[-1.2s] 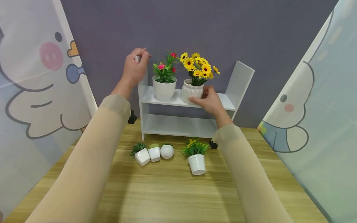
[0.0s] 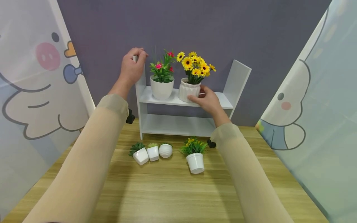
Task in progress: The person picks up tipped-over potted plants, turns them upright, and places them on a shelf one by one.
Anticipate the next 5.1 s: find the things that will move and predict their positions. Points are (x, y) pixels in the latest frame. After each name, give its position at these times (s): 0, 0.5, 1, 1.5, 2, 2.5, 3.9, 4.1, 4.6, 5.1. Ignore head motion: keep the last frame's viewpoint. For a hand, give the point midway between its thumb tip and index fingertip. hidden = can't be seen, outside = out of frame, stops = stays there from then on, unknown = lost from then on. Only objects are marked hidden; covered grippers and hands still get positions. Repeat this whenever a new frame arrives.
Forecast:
right hand: (194, 89) (203, 93) (216, 123) (217, 155) (209, 165) (200, 164) (200, 165) (201, 164) stops

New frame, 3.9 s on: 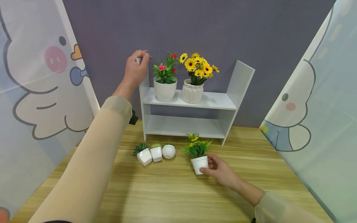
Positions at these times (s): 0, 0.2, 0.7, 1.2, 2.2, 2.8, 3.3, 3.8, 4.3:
leafy yellow flowers in smooth white pot: (199, 155) (199, 154) (200, 152) (199, 151) (201, 150) (200, 150) (200, 149) (201, 148) (205, 142)
right hand: (203, 166) (204, 164) (203, 163) (202, 163) (201, 163) (201, 162) (201, 160) (201, 158) (205, 153)

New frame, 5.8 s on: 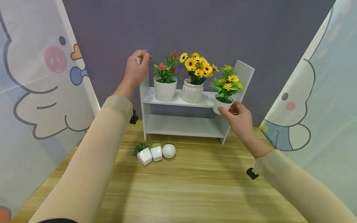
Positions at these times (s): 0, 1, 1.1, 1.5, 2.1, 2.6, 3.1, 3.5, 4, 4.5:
leafy yellow flowers in smooth white pot: (225, 94) (223, 87) (222, 87) (222, 86) stops
right hand: (225, 107) (222, 98) (222, 98) (221, 96) (222, 95) (224, 95) (222, 108) (211, 133) (196, 150) (186, 157)

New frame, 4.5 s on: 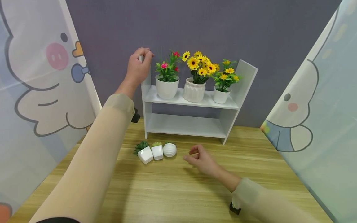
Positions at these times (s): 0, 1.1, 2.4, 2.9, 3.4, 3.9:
green succulent in round white pot: (170, 149) (169, 149) (171, 150) (172, 153) (175, 155) (176, 153)
right hand: (187, 156) (171, 151) (172, 154) (174, 158) (175, 160) (177, 158)

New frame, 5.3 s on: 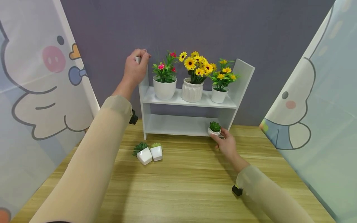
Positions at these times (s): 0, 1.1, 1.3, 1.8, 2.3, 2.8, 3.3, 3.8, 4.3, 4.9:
right hand: (217, 132) (218, 130) (219, 130) (222, 137) (199, 150) (177, 157) (161, 156) (156, 156) (157, 154) (159, 151)

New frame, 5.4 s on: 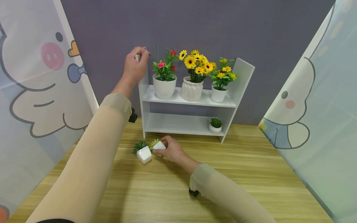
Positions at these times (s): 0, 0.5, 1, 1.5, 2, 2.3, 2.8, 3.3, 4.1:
pale succulent in square white pot: (158, 147) (159, 146) (162, 147) (165, 148) (167, 149) (168, 148) (169, 145) (181, 131) (188, 126)
right hand: (155, 148) (157, 149) (162, 150) (167, 154) (169, 154) (169, 153) (170, 149) (182, 133) (190, 126)

